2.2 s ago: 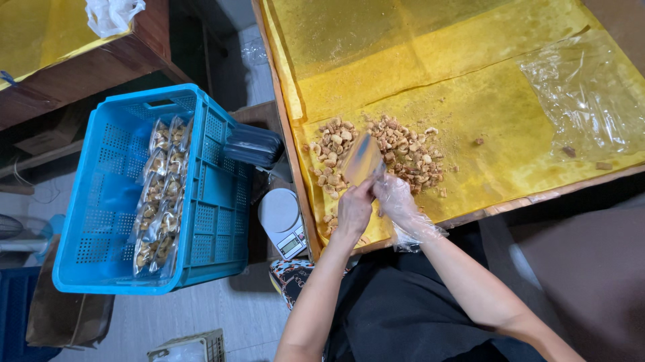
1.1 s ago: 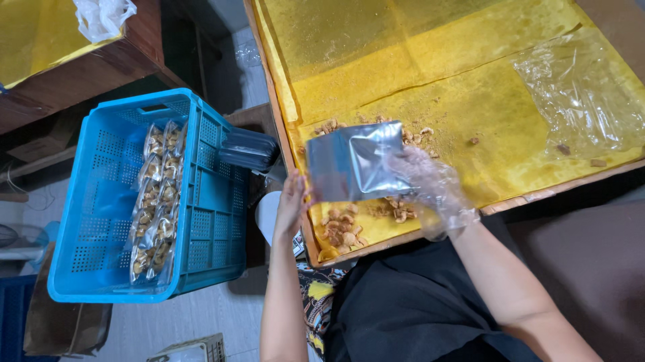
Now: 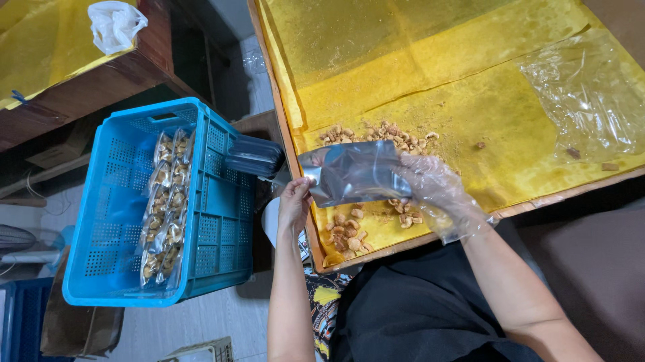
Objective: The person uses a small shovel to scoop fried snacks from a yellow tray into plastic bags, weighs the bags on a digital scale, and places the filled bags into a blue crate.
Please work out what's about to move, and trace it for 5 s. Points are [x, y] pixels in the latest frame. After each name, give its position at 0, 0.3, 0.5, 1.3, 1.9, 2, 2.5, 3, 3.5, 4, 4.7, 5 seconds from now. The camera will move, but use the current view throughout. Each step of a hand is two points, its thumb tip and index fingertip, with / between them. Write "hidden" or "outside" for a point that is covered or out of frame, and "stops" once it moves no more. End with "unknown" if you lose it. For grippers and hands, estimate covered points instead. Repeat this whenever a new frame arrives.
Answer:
clear and silver plastic pouch: [355, 173] [371, 169] [365, 168] [323, 169] [300, 172] [300, 173] [328, 210] [324, 211] [344, 193] [350, 201] [326, 201] [323, 202]
left hand: [306, 181]/[304, 178] [315, 182]/[319, 185] [315, 179]/[321, 181] [310, 178]/[312, 144] [283, 189]/[279, 159] [285, 189]/[281, 159] [314, 218]/[318, 187] [312, 225]/[312, 196] [338, 207]/[336, 175] [350, 204]/[347, 176] [314, 212]/[302, 183] [311, 214]/[299, 186]
right hand: [393, 175]/[388, 167] [412, 162]/[416, 155] [420, 154]/[414, 149] [354, 163]/[352, 152] [335, 224]/[332, 223] [352, 216]/[347, 209] [394, 190]/[387, 184] [380, 223]/[364, 207] [353, 173]/[347, 148] [342, 187]/[338, 185] [377, 245]/[372, 210] [379, 232]/[366, 230]

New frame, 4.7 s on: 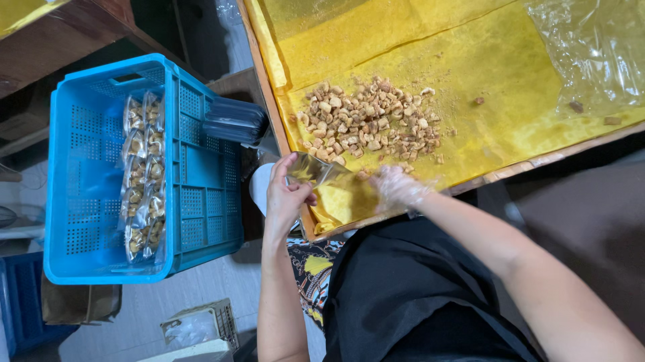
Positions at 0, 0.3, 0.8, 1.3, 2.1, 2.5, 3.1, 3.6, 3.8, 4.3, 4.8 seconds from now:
clear and silver plastic pouch: [321, 172] [317, 174] [332, 172] [330, 171] [329, 176] [345, 160] [320, 177] [322, 180] [319, 184] [320, 188] [331, 186]
left hand: [308, 184]/[293, 153] [305, 187]/[291, 156] [332, 183]/[321, 148] [320, 188]/[312, 154] [325, 192]/[317, 157] [349, 171]/[346, 145] [317, 193]/[306, 161] [318, 196]/[305, 165] [316, 199]/[304, 167] [317, 202]/[306, 172] [326, 200]/[316, 170]
right hand: [376, 213]/[369, 177] [377, 200]/[364, 198] [314, 159]/[314, 149] [330, 137]/[322, 131] [380, 148]/[382, 151] [341, 161]/[323, 137] [386, 191]/[375, 185] [411, 175]/[402, 159] [399, 165]/[395, 159] [420, 157]/[409, 152] [415, 167]/[414, 155]

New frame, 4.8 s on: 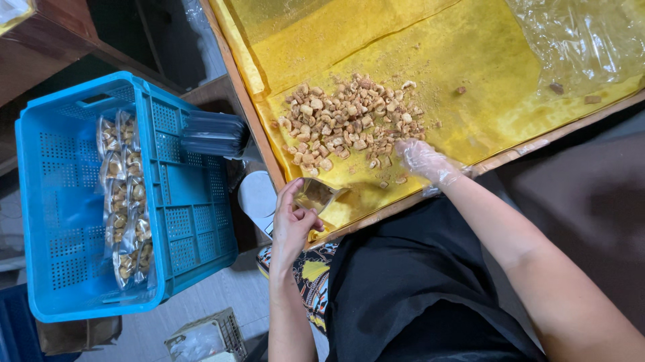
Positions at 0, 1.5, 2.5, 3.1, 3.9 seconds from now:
clear and silver plastic pouch: [317, 195] [317, 194] [337, 147] [329, 173] [317, 217]
left hand: [313, 210]/[301, 180] [311, 212]/[302, 180] [342, 161]/[326, 129] [323, 198]/[316, 155] [315, 239]/[304, 200]
right hand: [403, 165]/[400, 152] [339, 152]/[326, 114] [332, 102]/[338, 101] [349, 93]/[349, 82] [333, 165]/[309, 149]

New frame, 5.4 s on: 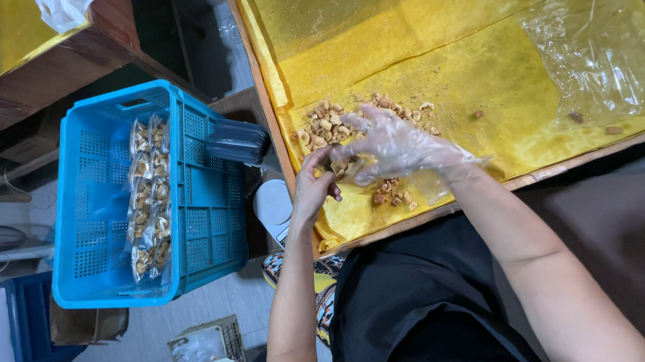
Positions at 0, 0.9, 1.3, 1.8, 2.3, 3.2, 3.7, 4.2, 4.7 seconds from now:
clear and silver plastic pouch: [343, 167] [327, 197] [320, 197] [321, 198] [322, 197] [331, 172] [318, 187] [235, 200] [252, 202]
left hand: [332, 176]/[333, 148] [318, 211]/[313, 179] [313, 213]/[307, 181] [314, 214]/[309, 181] [316, 214]/[311, 181] [332, 191]/[327, 159] [305, 206]/[304, 170] [215, 205]/[200, 190] [238, 208]/[224, 194]
right hand: [352, 178]/[331, 150] [360, 186]/[357, 176] [381, 144]/[372, 144] [374, 154]/[357, 151] [381, 125]/[375, 119] [331, 177]/[321, 163] [366, 142]/[357, 122] [366, 162]/[367, 151] [375, 168]/[369, 156]

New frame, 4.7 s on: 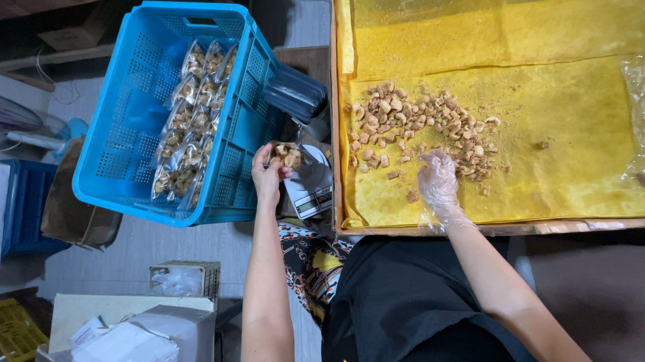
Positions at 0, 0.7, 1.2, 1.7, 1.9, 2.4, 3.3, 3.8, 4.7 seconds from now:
clear and silver plastic pouch: [293, 161] [291, 158] [294, 153] [307, 120] [345, 119] [382, 130] [421, 131] [394, 243] [379, 250]
left hand: [278, 163]/[270, 144] [296, 171]/[258, 127] [288, 159]/[278, 157] [266, 103]/[256, 113] [317, 99]/[310, 100] [386, 118]/[365, 113] [425, 112]/[408, 106] [381, 190]/[373, 188] [378, 190]/[380, 182]
right hand: [424, 170]/[423, 157] [426, 166]/[427, 153] [427, 170]/[426, 159] [374, 173]/[363, 172] [396, 155]/[378, 148] [415, 160]/[406, 158] [438, 170]/[421, 165] [397, 196]/[387, 187] [385, 190]/[383, 190]

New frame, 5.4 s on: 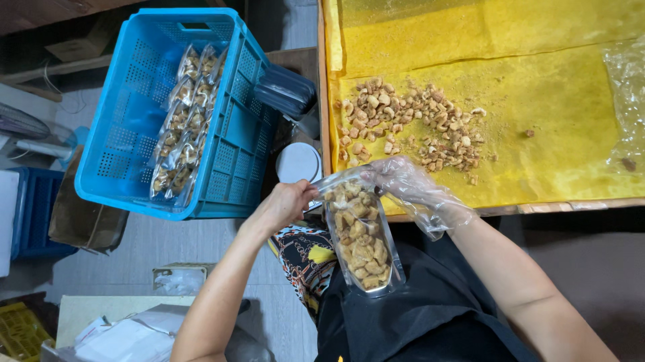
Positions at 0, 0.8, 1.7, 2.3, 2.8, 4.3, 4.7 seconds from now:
clear and silver plastic pouch: [360, 233] [226, 180] [107, 160] [165, 186] [141, 188] stops
clear and silver plastic pouch: hidden hidden hidden hidden hidden [304, 107] [372, 151]
left hand: [316, 195]/[310, 198] [196, 180]/[208, 156] [75, 161]/[72, 153] [164, 190]/[156, 176] [138, 141]/[134, 138] [307, 134]/[310, 130] [399, 181]/[395, 178]
right hand: [364, 177]/[367, 183] [248, 158]/[234, 145] [206, 171]/[196, 167] [188, 162]/[184, 153] [190, 153]/[182, 144] [403, 171]/[400, 163] [398, 170]/[396, 178]

